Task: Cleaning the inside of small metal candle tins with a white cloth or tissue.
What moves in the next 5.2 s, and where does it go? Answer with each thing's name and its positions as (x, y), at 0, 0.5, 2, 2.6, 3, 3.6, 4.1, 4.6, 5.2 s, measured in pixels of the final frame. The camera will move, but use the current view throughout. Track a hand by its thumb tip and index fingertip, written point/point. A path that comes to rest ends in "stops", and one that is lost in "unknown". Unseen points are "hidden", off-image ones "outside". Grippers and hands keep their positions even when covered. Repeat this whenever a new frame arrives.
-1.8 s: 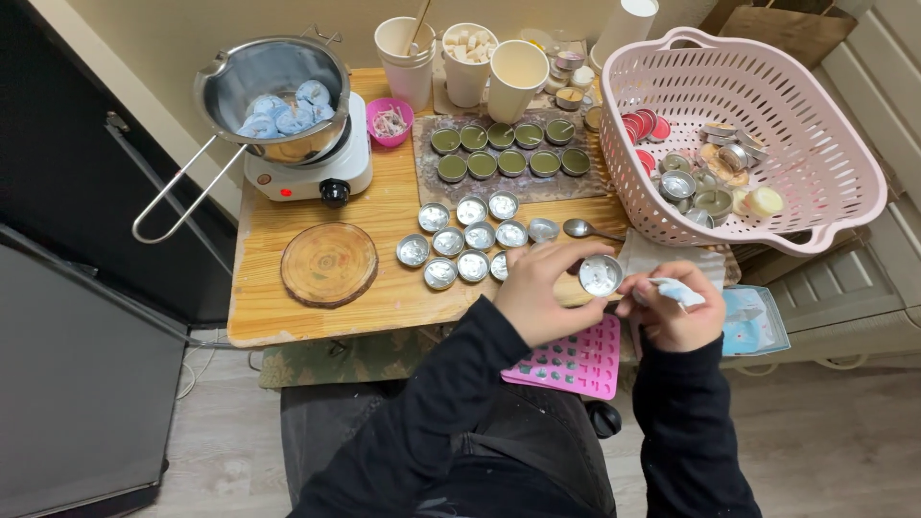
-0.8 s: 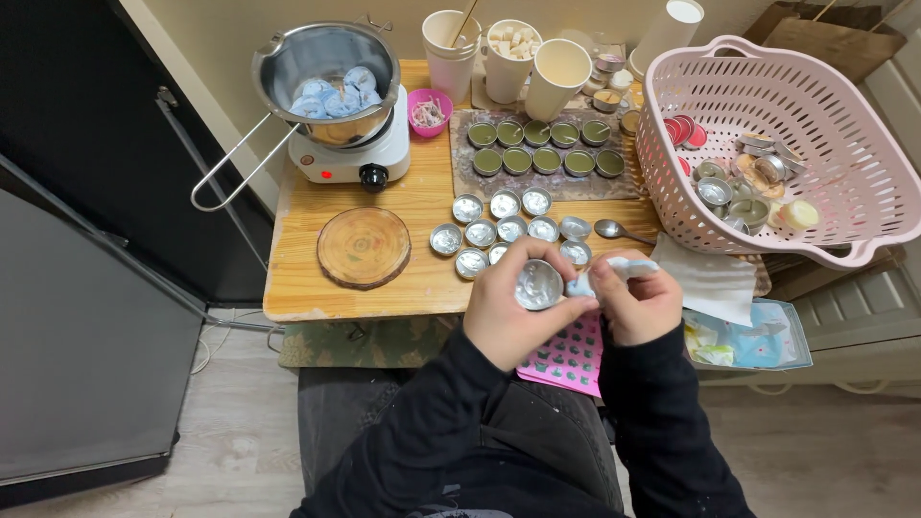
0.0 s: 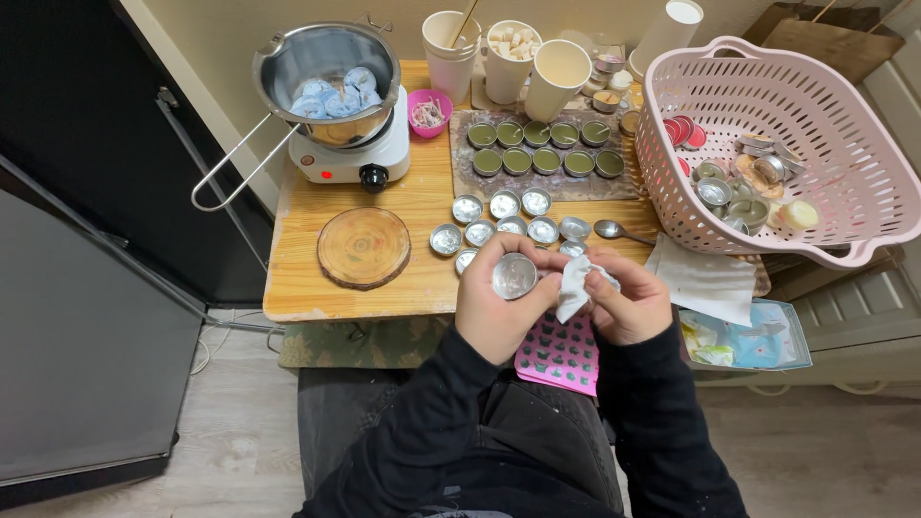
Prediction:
small empty metal candle tin: (514, 276) (531, 272) hidden hidden hidden hidden (530, 269) (533, 261) (525, 264)
crumpled white tissue: (578, 285) (597, 266) (533, 284) (538, 279) (534, 261) (535, 266) (533, 269) (566, 250) (561, 262)
left hand: (556, 280)/(539, 261) (567, 290)/(540, 253) (546, 291)/(546, 268) (547, 277)/(535, 261) (543, 268)/(532, 249) (545, 268)/(540, 248) (543, 275)/(540, 250) (540, 280)/(543, 236) (534, 290)/(529, 238)
right hand: (595, 281)/(591, 259) (602, 266)/(605, 247) (542, 285)/(524, 264) (547, 279)/(526, 261) (538, 264)/(524, 240) (536, 266)/(523, 245) (544, 274)/(524, 244) (567, 259)/(551, 235) (552, 275)/(545, 252)

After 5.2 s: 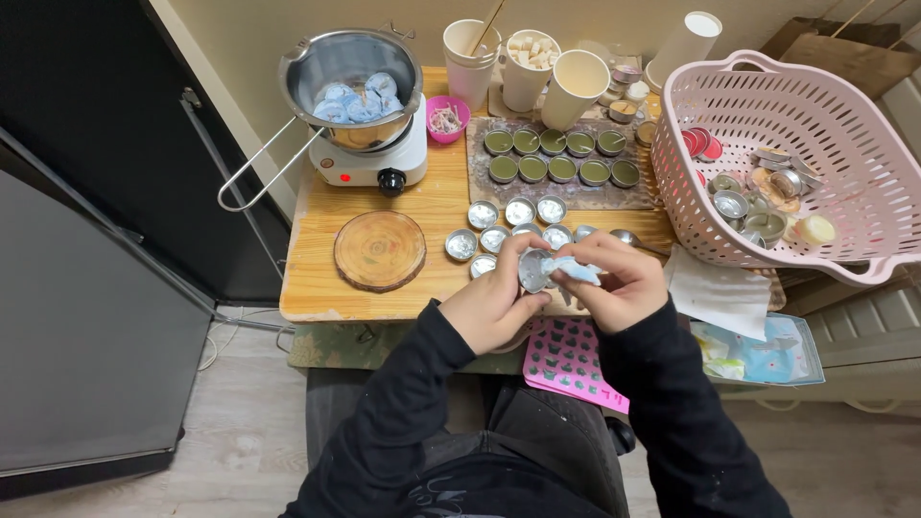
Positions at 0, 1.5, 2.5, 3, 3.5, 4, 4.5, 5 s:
small empty metal candle tin: (535, 270) (577, 296) stops
crumpled white tissue: (571, 269) (654, 279) (685, 299) (832, 354) (730, 353) hidden hidden hidden
left hand: (544, 297)/(540, 244) (594, 320)/(576, 274) (581, 308)/(571, 273) (583, 312)/(575, 267) (598, 320)/(580, 257) (597, 310)/(575, 248) (594, 311)/(571, 249) (581, 306)/(564, 250)
right hand: (562, 282)/(556, 259) (663, 277)/(663, 260) (698, 300)/(700, 285) (838, 358)/(850, 351) (730, 359)/(748, 358) (780, 351)/(818, 335) (613, 208)/(622, 176) (617, 198)/(624, 144)

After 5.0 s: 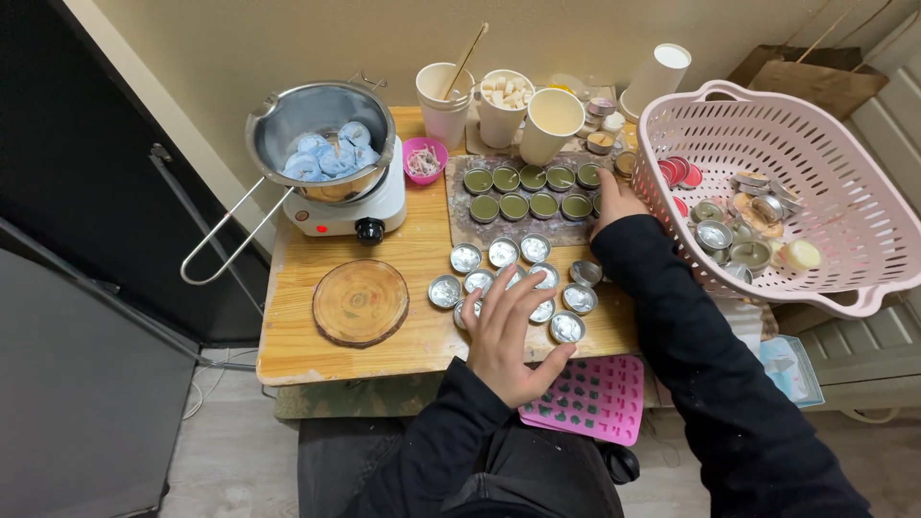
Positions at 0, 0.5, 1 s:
metal tin of green wax: (599, 204) (600, 207) (510, 232)
left hand: (569, 348)/(548, 291) (556, 336)/(543, 291) (483, 237)/(493, 217)
right hand: (601, 225)/(604, 172) (599, 221)/(601, 171) (515, 253)/(524, 174)

